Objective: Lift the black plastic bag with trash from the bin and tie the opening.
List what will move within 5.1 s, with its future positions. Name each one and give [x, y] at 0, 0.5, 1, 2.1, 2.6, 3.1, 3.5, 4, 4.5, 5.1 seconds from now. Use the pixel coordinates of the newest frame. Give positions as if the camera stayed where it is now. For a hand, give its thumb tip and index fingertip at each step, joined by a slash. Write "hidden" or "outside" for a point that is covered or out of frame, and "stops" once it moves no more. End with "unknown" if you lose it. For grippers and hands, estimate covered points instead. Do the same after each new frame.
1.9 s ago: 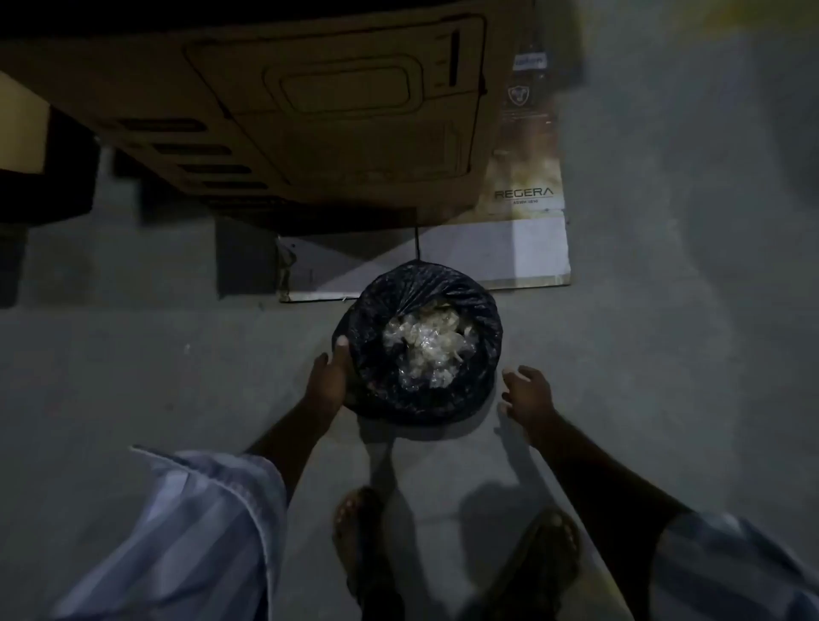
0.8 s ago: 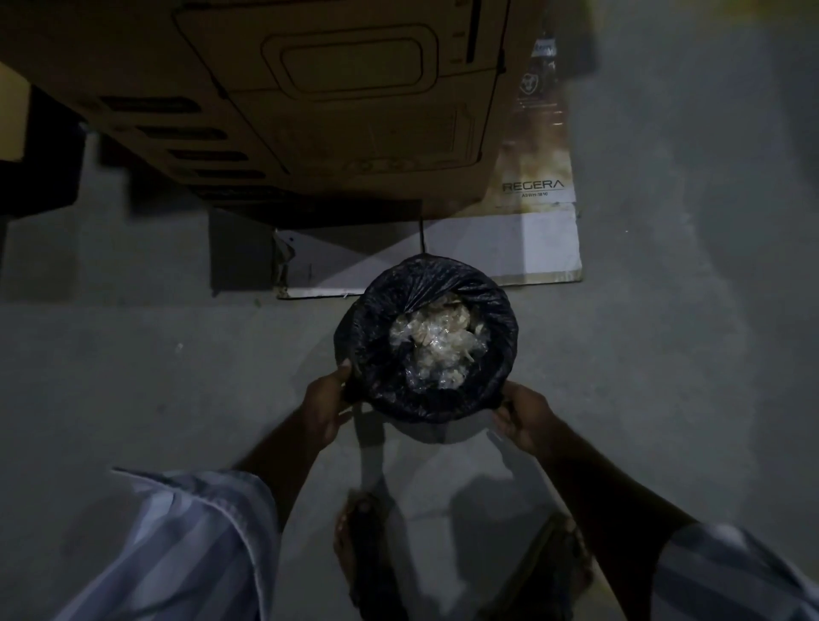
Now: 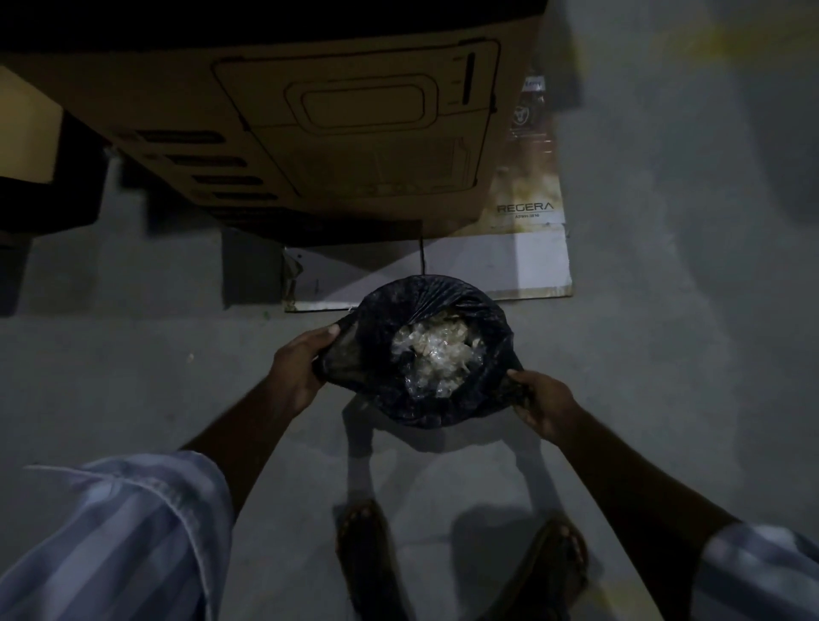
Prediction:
black plastic bag filled with trash: [427, 351] [435, 355] [437, 359] [441, 353] [443, 346] [442, 347] [447, 327] [445, 350] [445, 361] [443, 360]
left hand: [336, 331]/[345, 333] [366, 374]/[365, 383] [360, 368]/[361, 375] [360, 345]/[363, 317] [350, 328]/[360, 311] [333, 322]/[346, 304] [314, 315]/[336, 299] [313, 307]/[315, 310] [279, 318]/[280, 334] [290, 335]/[283, 324]
right hand: [506, 377]/[502, 377] [518, 379]/[499, 369] [530, 384]/[517, 379] [530, 354]/[526, 348] [558, 329]/[549, 322] [580, 333]/[568, 318] [597, 331]/[586, 314] [595, 345]/[583, 335] [616, 374]/[596, 366] [615, 366]/[610, 360]

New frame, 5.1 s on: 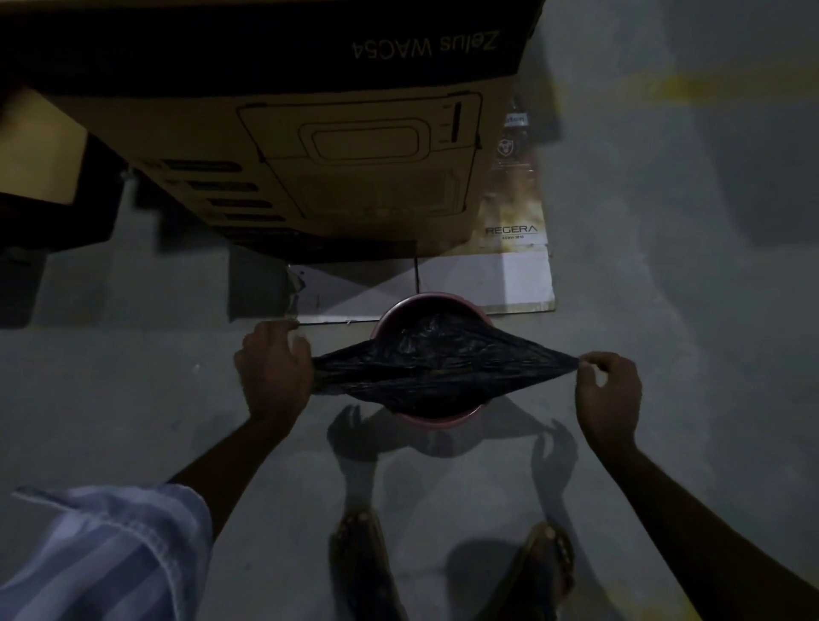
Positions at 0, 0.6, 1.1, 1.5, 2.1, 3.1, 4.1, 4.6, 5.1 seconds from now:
left hand: [299, 341]/[292, 331] [386, 393]/[376, 325] [361, 381]/[354, 369] [366, 363]/[354, 378] [366, 355]/[374, 361] [434, 351]/[452, 362] [438, 386]/[433, 381] [437, 389]/[433, 383] [437, 373]/[430, 367]
right hand: [586, 369]/[583, 364] [501, 383]/[502, 330] [525, 368]/[511, 364] [533, 366]/[514, 338] [531, 378]/[516, 368] [420, 405]/[417, 396] [452, 330]/[436, 327] [434, 345]/[423, 348] [438, 353]/[432, 359]

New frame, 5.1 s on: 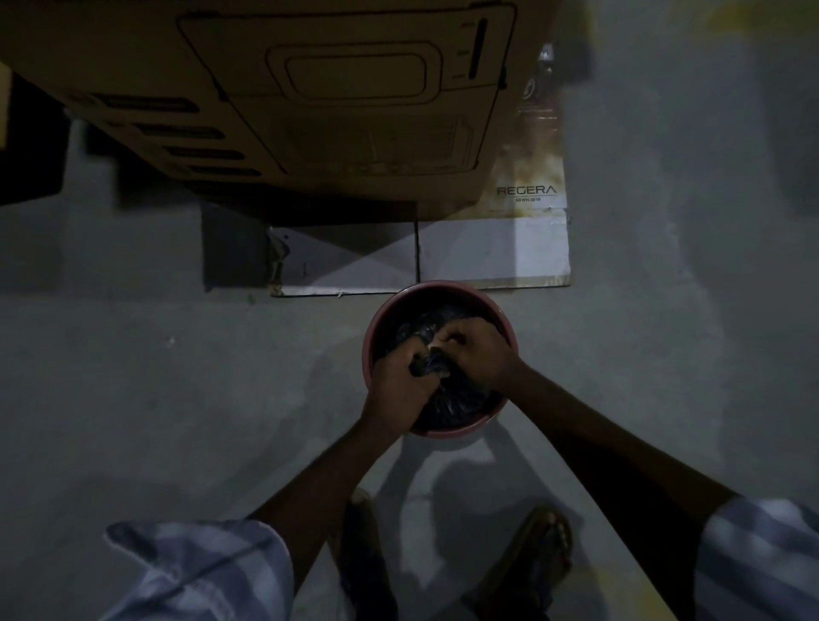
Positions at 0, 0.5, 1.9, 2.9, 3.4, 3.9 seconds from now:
left hand: [441, 371]/[434, 366] [423, 375]/[419, 372] [436, 359]/[426, 352] [423, 348]/[416, 347] [429, 348]/[422, 343] [430, 347]/[424, 343]
right hand: [442, 345]/[436, 351] [441, 377]/[417, 355] [463, 363]/[438, 360] [442, 380]/[440, 318] [442, 367]/[441, 321] [442, 355]/[443, 346]

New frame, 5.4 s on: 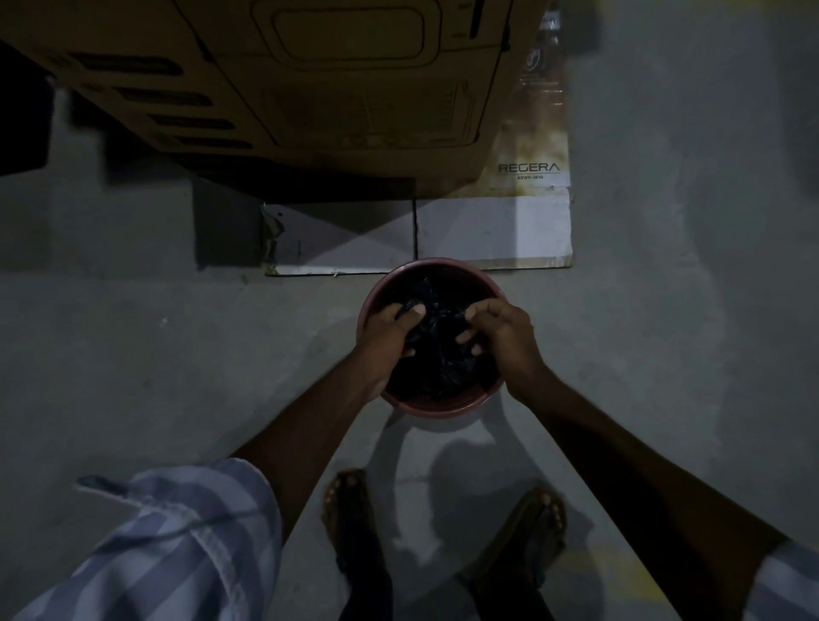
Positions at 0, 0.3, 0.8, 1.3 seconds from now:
left hand: [420, 305]/[425, 306] [422, 309]/[422, 313] [420, 310]/[421, 316] [406, 320]/[402, 329]
right hand: [471, 314]/[465, 318] [480, 317]/[474, 315] [451, 322]/[449, 314] [495, 323]/[494, 318]

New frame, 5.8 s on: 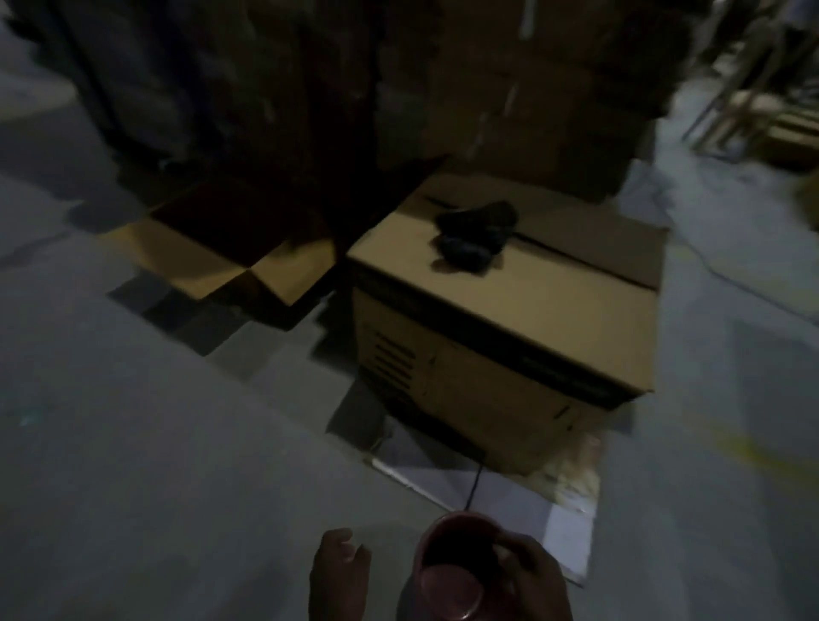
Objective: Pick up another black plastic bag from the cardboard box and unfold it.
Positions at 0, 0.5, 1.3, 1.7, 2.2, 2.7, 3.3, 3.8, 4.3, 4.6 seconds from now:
empty black plastic bag: [463, 255] [463, 255] [463, 255] [445, 243] [441, 259] [445, 302] [485, 396] [539, 434] [573, 449] [573, 452]
left hand: [375, 566]/[355, 551] [431, 401]/[426, 392] [423, 304]/[418, 295] [401, 308]/[399, 298] [405, 307]/[402, 300] [441, 298]/[444, 299] [486, 390]/[476, 385] [510, 398]/[511, 403] [519, 408]/[512, 403] [495, 407]/[488, 393]
right hand: [492, 560]/[490, 546] [554, 424]/[562, 412] [468, 288]/[478, 273] [444, 273]/[444, 260] [456, 273]/[458, 262] [460, 307]/[469, 293] [511, 378]/[507, 375] [596, 404]/[561, 406] [630, 454]/[619, 448] [659, 447]/[641, 449]

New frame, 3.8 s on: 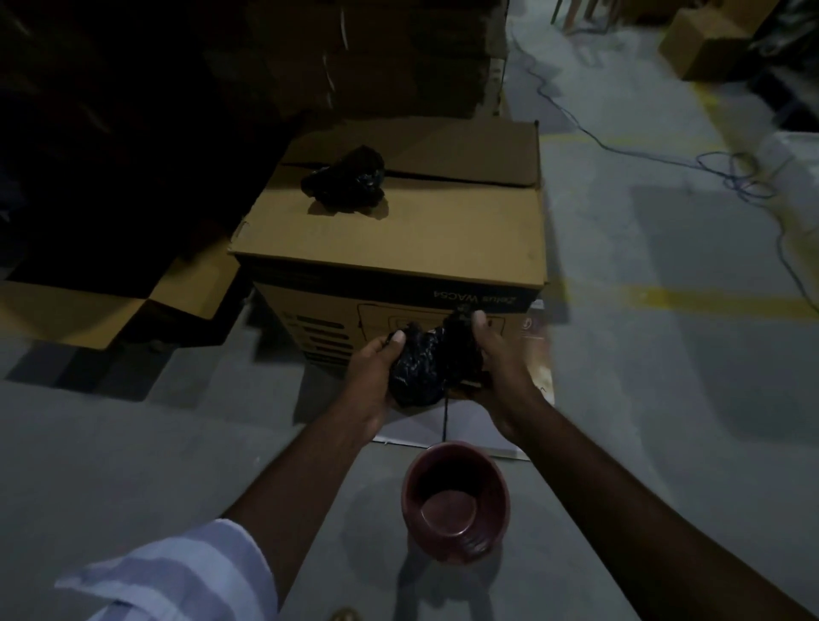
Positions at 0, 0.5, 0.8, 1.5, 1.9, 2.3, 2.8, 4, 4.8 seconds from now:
empty black plastic bag: [435, 361] [469, 363] [473, 366] [460, 348] [438, 364] [432, 404] [443, 395] [488, 457] [496, 429]
left hand: [405, 337]/[413, 340] [416, 344]/[413, 340] [399, 349]/[392, 338] [458, 360]/[420, 314] [384, 350]/[388, 344] [343, 351]/[350, 345] [359, 360]/[350, 351] [375, 405]/[386, 364] [378, 453]/[389, 386]
right hand: [474, 317]/[451, 328] [521, 349]/[511, 347] [545, 334]/[531, 341] [491, 345]/[486, 336] [485, 334]/[484, 328] [505, 334]/[501, 342] [496, 381]/[502, 352] [589, 474]/[593, 457] [616, 487]/[596, 449]

